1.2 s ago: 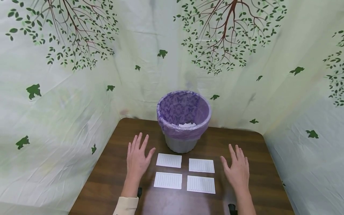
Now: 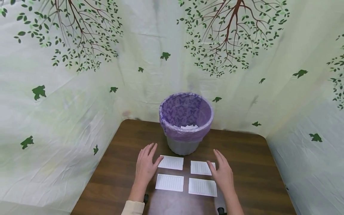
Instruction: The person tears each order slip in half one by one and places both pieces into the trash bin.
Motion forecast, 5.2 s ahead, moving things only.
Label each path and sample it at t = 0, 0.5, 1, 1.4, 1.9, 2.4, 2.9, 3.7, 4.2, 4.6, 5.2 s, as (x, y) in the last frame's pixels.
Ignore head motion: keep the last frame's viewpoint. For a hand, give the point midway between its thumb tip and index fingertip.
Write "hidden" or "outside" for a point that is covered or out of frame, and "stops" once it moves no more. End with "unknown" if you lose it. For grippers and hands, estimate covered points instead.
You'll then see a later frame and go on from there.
left hand: (155, 150) (157, 152) (159, 155) (160, 159) (163, 164) (166, 171) (166, 175) (166, 176) (166, 178) (167, 178) (171, 174)
right hand: (206, 155) (198, 157) (193, 158) (187, 161) (182, 167) (176, 173) (173, 176) (171, 178) (170, 178) (171, 178) (173, 175)

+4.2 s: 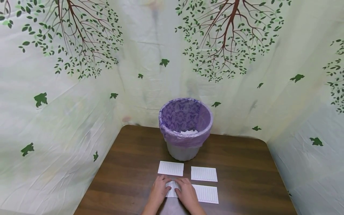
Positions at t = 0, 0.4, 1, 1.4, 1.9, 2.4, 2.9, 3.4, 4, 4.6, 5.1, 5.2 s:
white lined order slip: (173, 189) (172, 190) (176, 188) (179, 186) (181, 185) (184, 185) (188, 183) (190, 181) (190, 180) (191, 180) stops
left hand: (166, 184) (167, 184) (171, 180) (174, 177) (177, 175) (181, 174) (183, 173) stops
right hand: (171, 184) (171, 183) (173, 180) (176, 178) (179, 176) (183, 174) (185, 173) (185, 170) (184, 170) (186, 170) stops

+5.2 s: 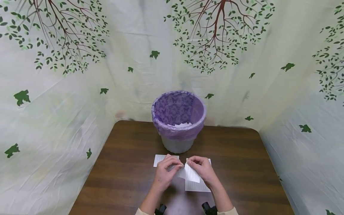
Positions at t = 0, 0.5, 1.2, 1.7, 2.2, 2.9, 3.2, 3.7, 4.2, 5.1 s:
white lined order slip: (188, 173) (189, 172) (193, 171) (197, 171) (198, 169) (196, 158) (194, 149) (192, 136) (189, 123) (185, 119)
left hand: (178, 165) (178, 166) (176, 167) (174, 167) (171, 161) (168, 144) (167, 135) (166, 120) (167, 110) (172, 109)
right hand: (182, 162) (183, 162) (187, 161) (191, 161) (193, 158) (190, 147) (189, 140) (187, 126) (184, 114) (182, 110)

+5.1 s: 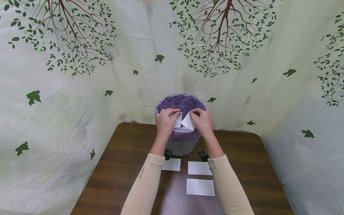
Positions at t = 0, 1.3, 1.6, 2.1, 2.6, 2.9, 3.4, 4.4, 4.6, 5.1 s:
left hand: (176, 111) (170, 122) (170, 135) (175, 148) (180, 156) (183, 160) (185, 164) (189, 172) (189, 175) (190, 178)
right hand: (185, 113) (193, 120) (195, 132) (194, 150) (196, 157) (197, 160) (199, 164) (199, 172) (199, 174) (199, 178)

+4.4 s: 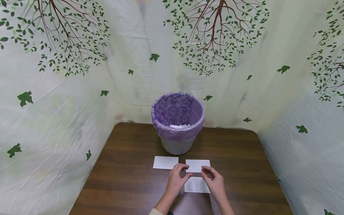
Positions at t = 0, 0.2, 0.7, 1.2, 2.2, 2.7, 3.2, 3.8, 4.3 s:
left hand: (186, 171) (186, 173) (187, 176) (188, 177) (192, 179) stops
right hand: (196, 170) (196, 172) (196, 175) (198, 177) (200, 180) (199, 181) (198, 182) (195, 180) (193, 179)

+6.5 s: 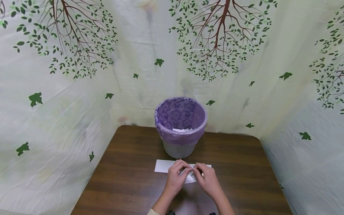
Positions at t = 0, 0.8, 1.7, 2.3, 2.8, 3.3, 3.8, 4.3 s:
white lined order slip: (191, 176) (191, 176) (188, 177) (186, 177) (183, 176) (177, 173) (176, 169) (175, 158)
left hand: (187, 168) (187, 168) (182, 165) (178, 164) (176, 164) (172, 162) (171, 160) (170, 148)
right hand: (188, 170) (190, 168) (194, 169) (196, 169) (199, 169) (201, 168) (200, 163) (198, 153)

